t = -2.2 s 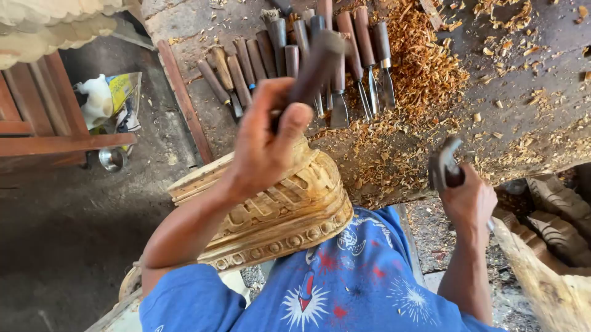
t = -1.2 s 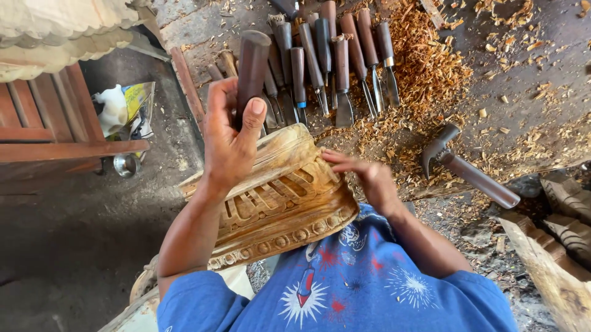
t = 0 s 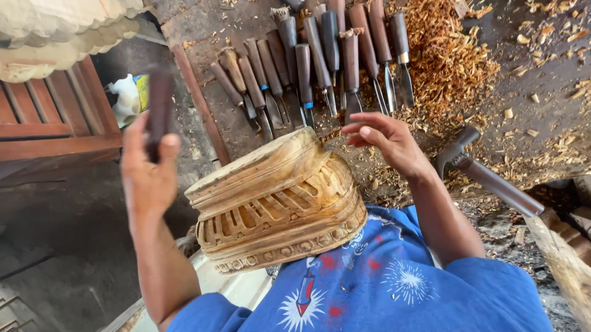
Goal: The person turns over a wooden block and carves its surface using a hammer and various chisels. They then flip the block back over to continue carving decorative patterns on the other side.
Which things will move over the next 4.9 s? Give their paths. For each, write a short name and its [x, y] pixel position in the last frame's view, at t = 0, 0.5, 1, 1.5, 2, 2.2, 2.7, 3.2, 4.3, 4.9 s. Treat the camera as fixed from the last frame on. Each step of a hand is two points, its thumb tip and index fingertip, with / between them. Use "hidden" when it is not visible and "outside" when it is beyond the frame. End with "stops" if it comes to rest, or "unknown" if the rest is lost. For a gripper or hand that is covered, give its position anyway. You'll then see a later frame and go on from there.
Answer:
carved wooden block: [279, 200] [278, 199] [284, 199] [282, 194] [276, 189] [277, 190] [264, 218] [257, 233] [238, 202] [238, 202]
narrow chisel with dark wooden handle: [158, 124] [184, 155] [146, 98] [178, 147] [208, 146] [206, 149] [168, 196] [136, 237] [38, 238] [333, 153]
claw hammer with wooden handle: [482, 173] [482, 173] [482, 173] [482, 173] [482, 173] [482, 173] [482, 173] [482, 173] [482, 173] [473, 181]
left hand: [175, 136]/[147, 118] [189, 164]/[196, 166] [174, 117]/[152, 109] [188, 157]/[185, 161] [205, 156]/[228, 165] [209, 157]/[223, 167] [189, 203]/[201, 203] [166, 235]/[183, 227] [75, 229]/[73, 217] [348, 164]/[333, 146]
right hand: [364, 128]/[352, 115] [342, 164]/[329, 160] [373, 115]/[354, 104] [358, 171]/[350, 157] [354, 166]/[345, 155] [354, 168]/[345, 156] [328, 201]/[322, 169] [331, 240]/[315, 199] [392, 144]/[392, 136] [453, 161]/[462, 151]

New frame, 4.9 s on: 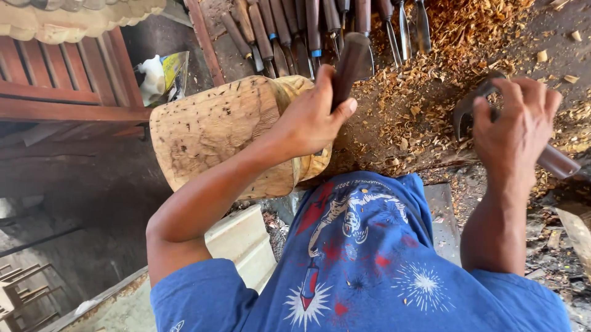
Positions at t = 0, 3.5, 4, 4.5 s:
narrow chisel with dark wooden handle: [340, 89] [343, 92] [343, 95] [345, 102]
claw hammer with wooden handle: [510, 129] hidden [404, 51] [395, 60]
left hand: [356, 100]/[341, 83] [350, 100]/[336, 78] [349, 107]/[337, 83] [348, 109]/[337, 89]

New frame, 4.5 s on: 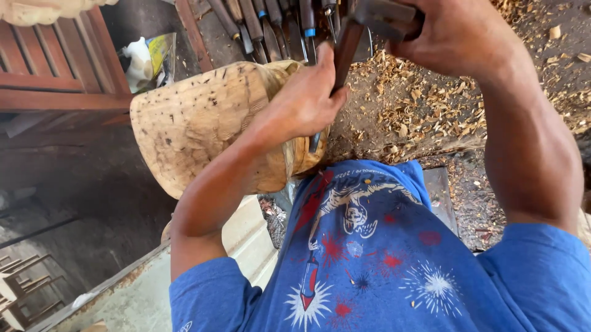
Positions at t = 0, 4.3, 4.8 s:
narrow chisel with dark wooden handle: [339, 74] [311, 84] [312, 86]
left hand: [342, 81]/[329, 59] [329, 91]/[300, 60] [331, 96]/[304, 61]
right hand: [389, 38]/[392, 10] [363, 34]/[372, 14] [380, 42]/[377, 7]

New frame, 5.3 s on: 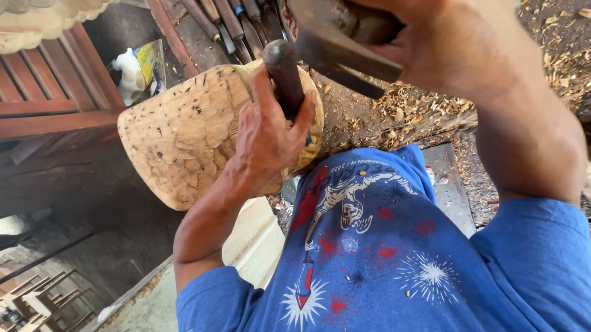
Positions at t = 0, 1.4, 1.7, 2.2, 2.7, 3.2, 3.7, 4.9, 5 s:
carved wooden block: [215, 136] [215, 136] [215, 136] [215, 136] [223, 147] [232, 135] [220, 139] [228, 152] [236, 163]
narrow chisel with dark wooden handle: [290, 92] [289, 95] [291, 101] [46, 178] [98, 151] [111, 167] [33, 155] [112, 158] [116, 157]
claw hammer with wooden handle: [356, 37] [355, 32] [333, 53] [350, 105] [322, 121] [378, 103] [518, 89] [529, 76] [529, 76]
left hand: [311, 98]/[277, 66] [312, 102]/[277, 75] [314, 109]/[281, 85] [32, 171]/outside [107, 151]/[105, 142] [125, 160]/[106, 167] [63, 150]/[14, 155] [126, 152]/[104, 152] [130, 153]/[114, 151]
right hand: [355, 46]/[344, 5] [365, 40]/outside [333, 60]/[295, 7] [324, 142]/[343, 110] [309, 149]/[318, 116] [368, 115]/[381, 106] [488, 97]/[504, 76] [314, 158]/[314, 119] [324, 170]/[321, 139]

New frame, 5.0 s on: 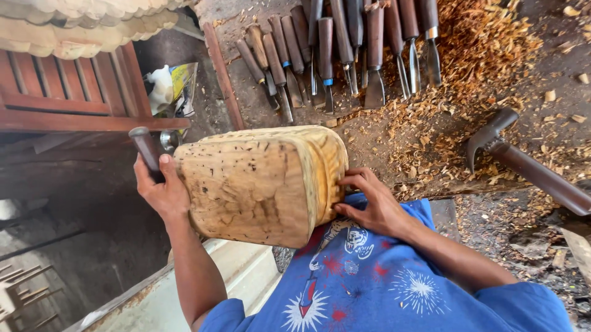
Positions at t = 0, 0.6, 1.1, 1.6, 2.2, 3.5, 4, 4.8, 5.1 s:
carved wooden block: [260, 184] [262, 181] [264, 177] [266, 178] [273, 169] [257, 167] stops
narrow chisel with dark wooden handle: [151, 157] [153, 153] [150, 148] [152, 147] [167, 140] [287, 178] [292, 199] [282, 221] [280, 264]
claw hammer with wooden handle: [522, 163] [522, 163] [522, 163] [522, 163] [522, 163] [505, 165] [513, 168] [369, 241] [395, 190]
left hand: [165, 157]/[149, 151] [172, 155]/[173, 153] [174, 152]/[172, 146] [174, 148]/[176, 149] [187, 141]/[183, 144] [303, 178]/[285, 167] [310, 196]/[290, 184] [337, 226]/[316, 200] [300, 262]/[276, 245]
right hand: [338, 206]/[340, 178] [340, 189]/[350, 161] [347, 180]/[355, 152] [351, 212]/[352, 157] [363, 195]/[364, 156] [476, 161]/[493, 143] [488, 172]/[511, 154] [345, 219]/[291, 205] [375, 187]/[356, 137]

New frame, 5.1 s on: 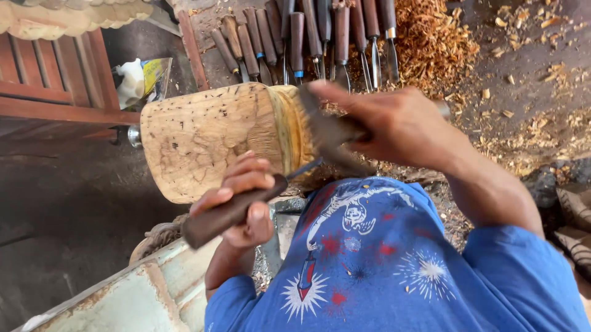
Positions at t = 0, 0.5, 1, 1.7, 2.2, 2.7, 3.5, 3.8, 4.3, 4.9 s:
narrow chisel with dark wooden handle: [249, 203] [394, 170] [378, 152] [379, 149] [380, 146] [377, 142] [254, 116] [272, 138] [207, 107] [275, 136]
claw hammer with wooden handle: [360, 127] [451, 156] [446, 174] [494, 163] [439, 164] [432, 150] [444, 137] [451, 124] stops
left hand: [270, 202]/[246, 182] [393, 169]/[408, 152] [394, 164]/[390, 140] [396, 162]/[387, 140] [396, 161]/[387, 136] [393, 156]/[382, 130] [281, 116]/[258, 105] [279, 140]/[257, 125] [200, 100]/[162, 77] [283, 134]/[265, 117]
right hand: [343, 142]/[325, 86] [426, 152]/[439, 119] [423, 174]/[433, 158] [467, 155]/[484, 131] [421, 165]/[439, 131] [418, 159]/[433, 119] [428, 137]/[443, 103] [429, 126]/[446, 88] stops

